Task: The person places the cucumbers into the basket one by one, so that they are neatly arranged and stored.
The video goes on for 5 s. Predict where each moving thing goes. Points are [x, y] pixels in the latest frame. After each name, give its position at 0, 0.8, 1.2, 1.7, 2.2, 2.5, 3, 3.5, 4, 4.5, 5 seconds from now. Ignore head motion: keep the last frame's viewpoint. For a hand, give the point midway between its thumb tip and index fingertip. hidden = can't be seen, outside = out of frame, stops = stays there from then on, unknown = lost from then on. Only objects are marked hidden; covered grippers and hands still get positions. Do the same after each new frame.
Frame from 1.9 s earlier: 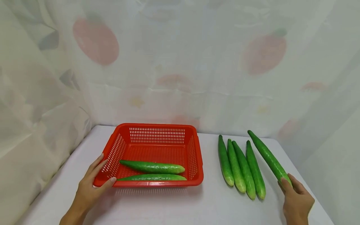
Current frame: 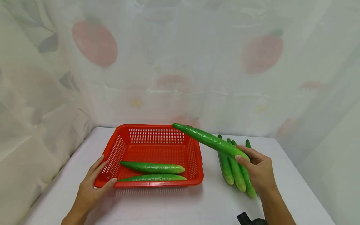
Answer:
green cucumber: [212, 141] [178, 143] [166, 146] [158, 150] [154, 154] [153, 157] [152, 159] [153, 159] [158, 151] [156, 158] [156, 158]
right hand: [234, 152] [198, 148] [185, 148] [173, 149] [166, 151] [165, 152] [166, 154] [167, 154] [168, 148] [179, 147] [198, 146]

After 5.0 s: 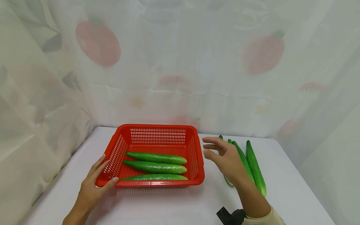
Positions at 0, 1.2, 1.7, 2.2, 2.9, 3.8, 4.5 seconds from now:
right hand: [199, 146] [246, 156] [258, 161] [264, 166] [261, 172] [260, 179] [272, 179]

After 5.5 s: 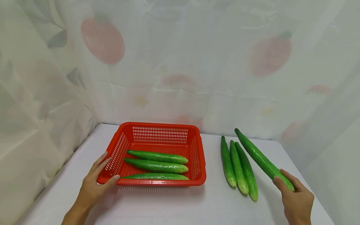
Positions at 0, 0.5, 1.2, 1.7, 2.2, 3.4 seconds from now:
green cucumber: [263, 161] [255, 155] [234, 143] [213, 139] [192, 137] [165, 143]
right hand: [276, 174] [271, 168] [250, 155] [229, 147] [207, 143] [178, 143]

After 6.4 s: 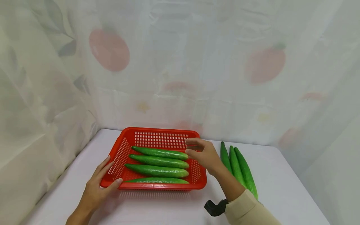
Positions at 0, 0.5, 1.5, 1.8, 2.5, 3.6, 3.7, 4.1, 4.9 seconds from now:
right hand: [181, 147] [195, 148] [224, 159] [236, 162] [252, 170] [253, 180] [252, 180] [248, 185] [258, 187]

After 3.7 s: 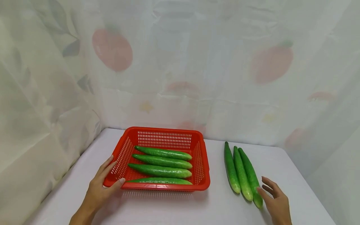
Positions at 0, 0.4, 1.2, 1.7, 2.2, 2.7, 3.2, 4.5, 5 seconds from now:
green cucumber: [252, 177] [252, 177] [256, 175] [261, 173] [261, 168] [257, 160] [242, 150] [189, 132] [173, 131]
right hand: [256, 182] [253, 187] [263, 189] [274, 187] [275, 184] [274, 174] [262, 165] [210, 138] [192, 133]

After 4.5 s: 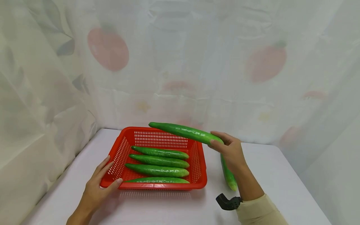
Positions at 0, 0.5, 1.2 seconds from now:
green cucumber: [187, 133] [170, 131] [163, 136]
right hand: [207, 137] [189, 133] [177, 134]

